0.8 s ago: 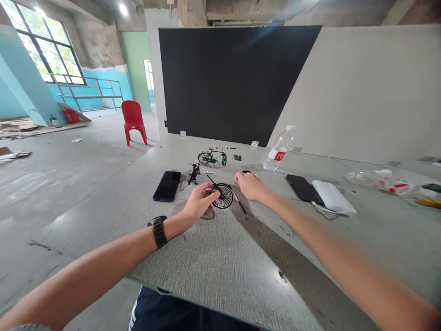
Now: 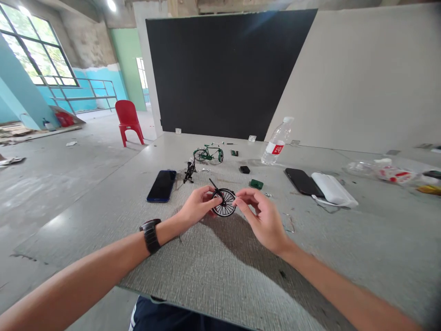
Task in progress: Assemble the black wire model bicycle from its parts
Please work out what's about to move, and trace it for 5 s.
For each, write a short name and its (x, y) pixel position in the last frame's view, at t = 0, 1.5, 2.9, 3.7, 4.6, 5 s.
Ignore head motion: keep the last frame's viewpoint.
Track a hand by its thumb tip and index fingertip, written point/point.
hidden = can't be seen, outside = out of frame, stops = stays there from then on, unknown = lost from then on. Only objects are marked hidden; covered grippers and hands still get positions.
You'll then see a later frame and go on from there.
left hand: (227, 198)/(221, 197) (227, 201)/(220, 196) (229, 209)/(226, 198) (228, 210)/(227, 199) stops

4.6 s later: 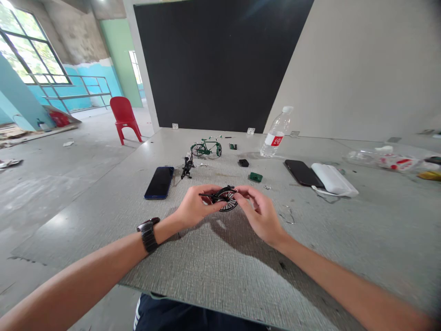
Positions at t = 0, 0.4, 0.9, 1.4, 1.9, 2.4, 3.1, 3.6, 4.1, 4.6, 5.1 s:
black model bicycle wheel with fork and fender: (226, 200) (226, 199) (225, 199) (225, 198) (225, 198) (225, 197) (217, 187) (217, 186) (211, 181) (213, 183) (216, 187)
small black screwdriver: hidden hidden hidden hidden hidden hidden hidden (239, 199) (244, 191) (245, 200) (263, 187)
left hand: (227, 204)/(227, 193) (227, 204)/(227, 195) (227, 205)/(227, 197) (227, 205)/(227, 199) (226, 205)/(227, 198) (227, 204)/(227, 198) (220, 188)/(215, 187) (219, 188)/(216, 186) (213, 181)/(207, 178) (214, 184)/(208, 180) (219, 188)/(214, 186)
right hand: (235, 194)/(230, 192) (234, 195)/(230, 194) (234, 195)/(229, 194) (234, 193)/(229, 197) (236, 192)/(229, 195) (236, 191)/(229, 194) (232, 202)/(227, 192) (235, 200)/(230, 200) (251, 193)/(245, 192) (260, 191)/(257, 192) (254, 193)/(255, 198)

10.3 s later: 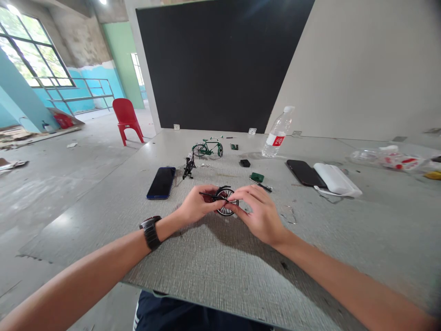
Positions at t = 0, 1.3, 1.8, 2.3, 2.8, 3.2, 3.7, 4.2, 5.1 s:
black model bicycle wheel with fork and fender: (225, 201) (225, 199) (225, 200) (225, 199) (225, 199) (225, 199) (226, 199) (225, 199) (240, 189)
left hand: (229, 203)/(226, 200) (228, 199)/(225, 196) (228, 201)/(226, 197) (228, 199)/(225, 197) (227, 201)/(225, 197) (227, 201)/(225, 196) (227, 201)/(225, 197) (227, 201)/(225, 196) (227, 212)/(242, 193)
right hand: (227, 204)/(230, 200) (230, 202)/(230, 200) (228, 204)/(230, 202) (231, 202)/(227, 200) (230, 203)/(228, 201) (230, 203)/(228, 201) (230, 203)/(230, 202) (230, 203)/(229, 200) (242, 191)/(243, 194)

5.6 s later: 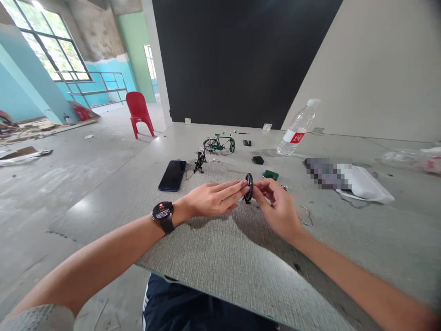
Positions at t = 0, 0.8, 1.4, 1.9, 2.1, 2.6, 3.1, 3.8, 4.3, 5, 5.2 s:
black model bicycle wheel with fork and fender: (249, 188) (242, 192) (237, 188) (239, 184) (237, 185) (241, 186) (243, 183) (244, 185) (243, 185) (239, 185) (239, 186)
left hand: (235, 205)/(251, 191) (233, 199)/(245, 191) (265, 190)/(246, 175) (237, 194)/(236, 194) (229, 192)/(230, 188) (233, 192)/(237, 186) (238, 194)/(244, 182) (237, 197)/(248, 182) (237, 197)/(249, 182) (239, 198)/(240, 181) (240, 200)/(240, 184)
right hand: (251, 187)/(253, 189) (241, 195)/(242, 202) (166, 225)/(178, 203) (204, 215)/(208, 212) (237, 197)/(241, 207) (240, 189)/(241, 196) (241, 184)/(240, 190) (244, 184)/(243, 188) (245, 183)/(242, 188) (242, 186)/(243, 188) (243, 186)/(244, 193)

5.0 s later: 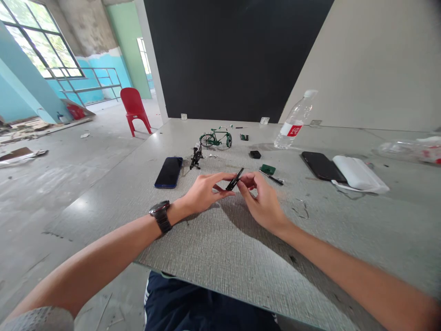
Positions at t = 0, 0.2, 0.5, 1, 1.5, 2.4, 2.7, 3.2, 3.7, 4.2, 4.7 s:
left hand: (236, 193)/(237, 176) (236, 195)/(236, 179) (236, 194)/(235, 179) (236, 197)/(236, 181) (236, 198)/(237, 183) (237, 200)/(234, 183) (233, 188)/(232, 184) (234, 187)/(232, 185) (237, 195)/(238, 180) (236, 192)/(236, 180) (232, 183)/(232, 187)
right hand: (239, 181)/(239, 182) (239, 181)/(240, 188) (238, 182)/(239, 183) (239, 182)/(237, 187) (239, 182)/(240, 187) (239, 183)/(238, 189) (238, 184)/(240, 190) (238, 183)/(240, 193) (241, 182)/(241, 190) (239, 183)/(239, 189) (238, 187)/(239, 187)

